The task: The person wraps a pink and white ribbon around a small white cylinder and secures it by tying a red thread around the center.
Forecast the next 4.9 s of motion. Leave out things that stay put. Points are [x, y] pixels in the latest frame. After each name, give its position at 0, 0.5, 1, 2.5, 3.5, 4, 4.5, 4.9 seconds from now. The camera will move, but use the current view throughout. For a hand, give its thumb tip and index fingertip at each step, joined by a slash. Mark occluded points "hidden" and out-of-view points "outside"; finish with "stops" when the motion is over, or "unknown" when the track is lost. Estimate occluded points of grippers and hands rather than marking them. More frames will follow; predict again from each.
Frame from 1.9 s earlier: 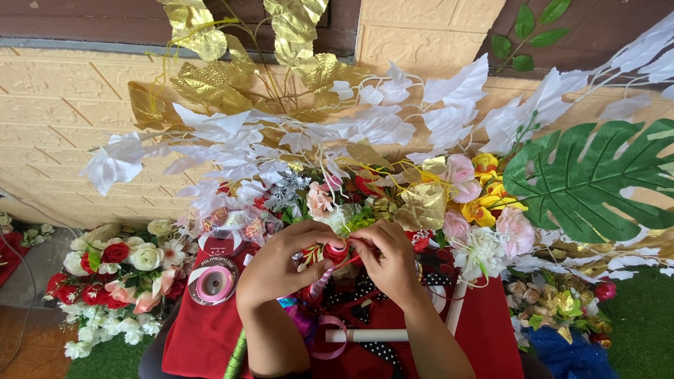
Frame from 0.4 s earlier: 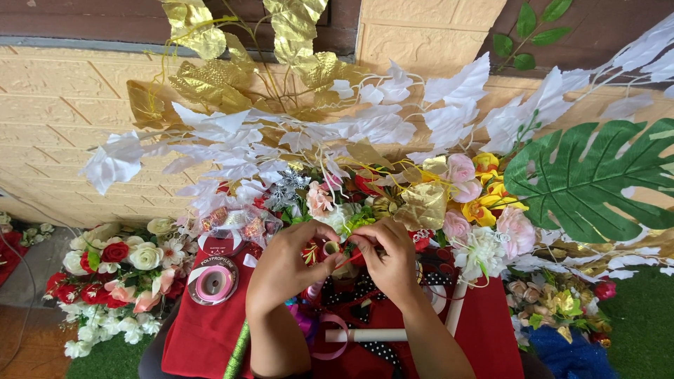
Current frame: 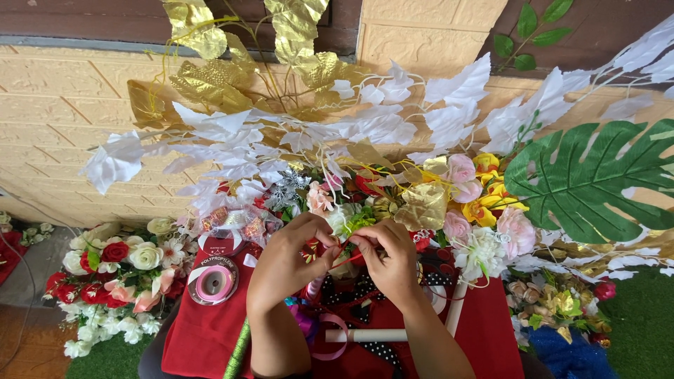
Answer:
pink and white striped tube: [316, 282] [326, 260] [321, 256] [325, 268] [323, 258] [325, 255] stops
red thread: [345, 251] [340, 246] [338, 243] [346, 236] [345, 225] [344, 228] [345, 229] [334, 232]
left hand: [337, 255]/[333, 245] [347, 271]/[334, 244] [330, 259]/[335, 231] [334, 256]/[340, 223] [331, 243]/[326, 191] [326, 243]/[312, 187] [326, 232]/[309, 178] [312, 238]/[299, 181]
right hand: [353, 234]/[355, 234] [356, 235]/[360, 233] [356, 230]/[357, 230] [353, 233]/[356, 232] [364, 229]/[363, 224] [367, 231]/[370, 228] [374, 251]/[365, 251] [361, 253]/[355, 252]

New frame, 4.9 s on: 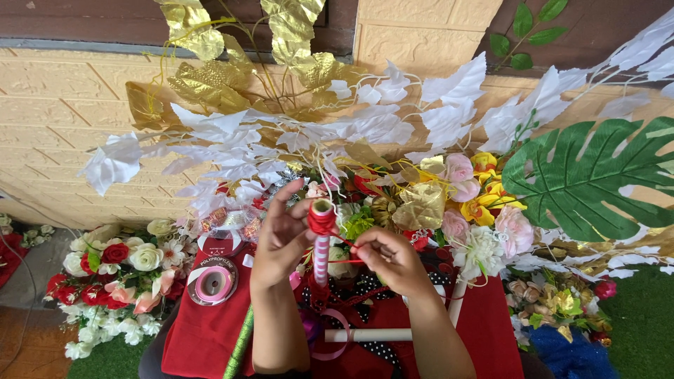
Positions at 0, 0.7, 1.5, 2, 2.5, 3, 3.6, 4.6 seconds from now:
pink and white striped tube: [321, 253] [306, 251] [305, 258] [280, 268] [265, 277] [255, 250] [280, 226] [344, 233]
red thread: [333, 233] [325, 233] [325, 228] [314, 257] [287, 273] [313, 255] [278, 224] [350, 226]
left hand: [311, 239]/[298, 182] [290, 233]/[277, 182] [306, 236]/[287, 178] [250, 243]/[210, 190] [193, 252]/[168, 218] [213, 233]/[160, 225] [290, 216]/[268, 192] [369, 234]/[357, 192]
right hand: [361, 253]/[355, 253] [360, 239]/[357, 246] [361, 225]/[361, 236] [355, 287]/[366, 285] [360, 310]/[363, 305] [420, 295]/[406, 290] [381, 235]/[375, 224] [362, 249]/[365, 233]

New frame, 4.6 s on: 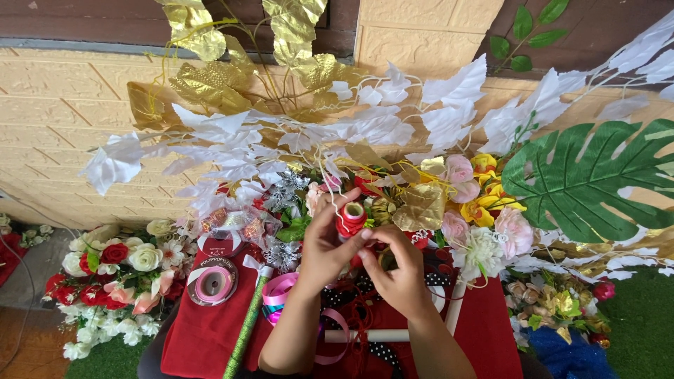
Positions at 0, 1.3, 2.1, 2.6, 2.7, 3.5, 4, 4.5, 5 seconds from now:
pink and white striped tube: [345, 234] [350, 246] [361, 245] [362, 242] [363, 240] [322, 260] [307, 267] [333, 243] [317, 268]
red thread: [352, 226] [367, 214] [382, 237] [384, 232] [383, 229] [396, 266] [381, 228] [371, 214] [394, 255]
left hand: [370, 234]/[358, 193] [363, 230]/[357, 182] [370, 244]/[383, 215] [372, 240]/[380, 211] [371, 232]/[380, 209] [379, 279]/[374, 268] [373, 242]/[366, 235] [356, 224]/[354, 215] [377, 267]/[374, 254]
right hand: [363, 250]/[366, 234] [380, 233]/[384, 229] [381, 243]/[380, 232] [386, 240]/[387, 230] [385, 238]/[387, 228] [397, 247]/[394, 243] [395, 250]/[392, 246] [389, 246]/[385, 244] [401, 236]/[405, 231]

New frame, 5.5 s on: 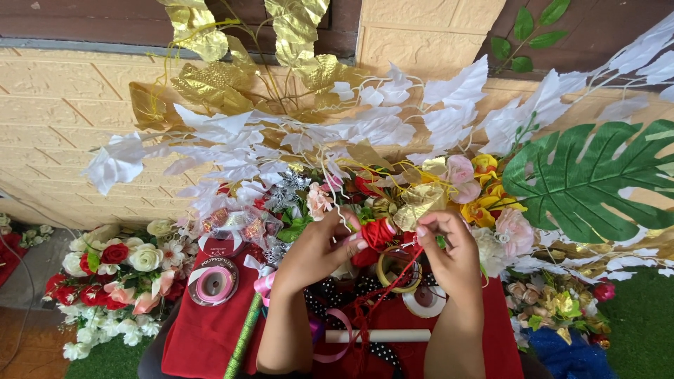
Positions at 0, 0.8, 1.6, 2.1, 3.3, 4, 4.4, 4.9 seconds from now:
pink and white striped tube: [332, 255] [338, 251] [337, 252] [343, 249] [335, 263] [350, 252] [333, 248] [344, 253]
red thread: [379, 235] [381, 222] [385, 220] [391, 232] [404, 253] [395, 237] [399, 233] [388, 238]
left hand: [363, 247]/[357, 231] [367, 234]/[368, 215] [370, 235]/[368, 221] [374, 247]/[374, 227] [384, 271]/[385, 252] [380, 265]/[379, 232] [366, 249]/[364, 224] [376, 258]/[369, 235]
right hand: [421, 228]/[422, 222] [372, 237]/[393, 205] [385, 233]/[392, 204] [380, 248]/[386, 210] [413, 258]/[421, 238] [462, 230]/[456, 223] [564, 244]/[573, 254] [449, 240]/[453, 227]

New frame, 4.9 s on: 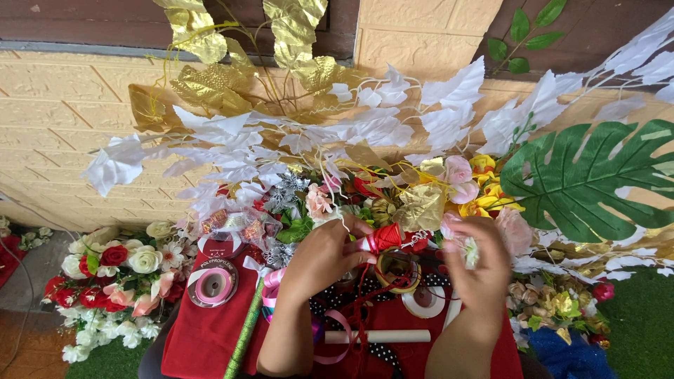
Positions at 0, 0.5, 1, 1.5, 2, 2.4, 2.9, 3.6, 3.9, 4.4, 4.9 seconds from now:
pink and white striped tube: [342, 254] [351, 251] [340, 251] [343, 249] [357, 251] [369, 256] [365, 266] [365, 264] [369, 267] [364, 267] [364, 269]
red thread: [386, 238] [384, 235] [398, 242] [374, 233] [378, 237] [387, 244] [377, 248] [379, 241] [384, 249] [375, 250] [373, 248]
left hand: [374, 259]/[367, 236] [377, 258]/[364, 237] [356, 259]/[347, 240] [359, 251]/[350, 248] [369, 266]/[360, 244] [362, 254]/[371, 242] [346, 237]/[358, 228] [369, 257]/[370, 230] [381, 265]/[375, 240] [367, 260]/[364, 237] [376, 259]/[358, 248]
right hand: [447, 239]/[451, 227] [396, 242]/[402, 230] [537, 230]/[547, 236] [440, 238]/[450, 229] [375, 248]/[372, 218] [387, 251]/[379, 233] [385, 253]/[372, 237] [392, 247]/[389, 217] [409, 244]/[408, 225] [412, 241]/[416, 225] [382, 252]/[388, 252]

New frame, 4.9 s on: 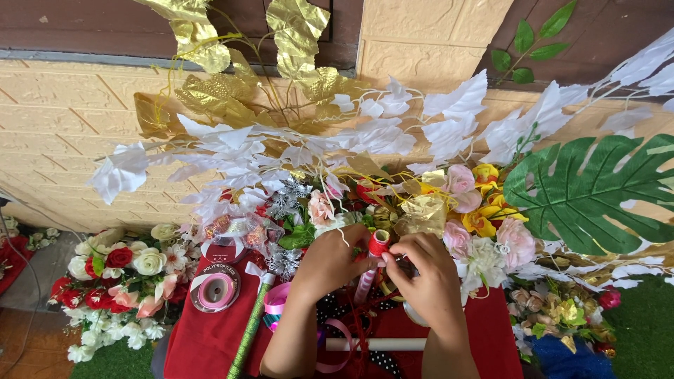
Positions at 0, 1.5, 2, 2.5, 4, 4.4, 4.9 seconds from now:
red thread: [378, 251] [423, 266] [375, 265] [371, 251] [375, 253] [381, 250] [387, 270]
left hand: [381, 261]/[363, 250] [364, 254]/[342, 250] [362, 262]/[351, 245] [369, 263]/[349, 251] [378, 266]/[357, 255] [376, 262]/[362, 250] [387, 282]/[377, 267]
right hand: [387, 254]/[393, 255] [533, 298]/[525, 293] [411, 256]/[410, 258] [362, 265]/[379, 260] [366, 276]/[379, 264] [378, 268]/[384, 267] [403, 269]/[403, 260]

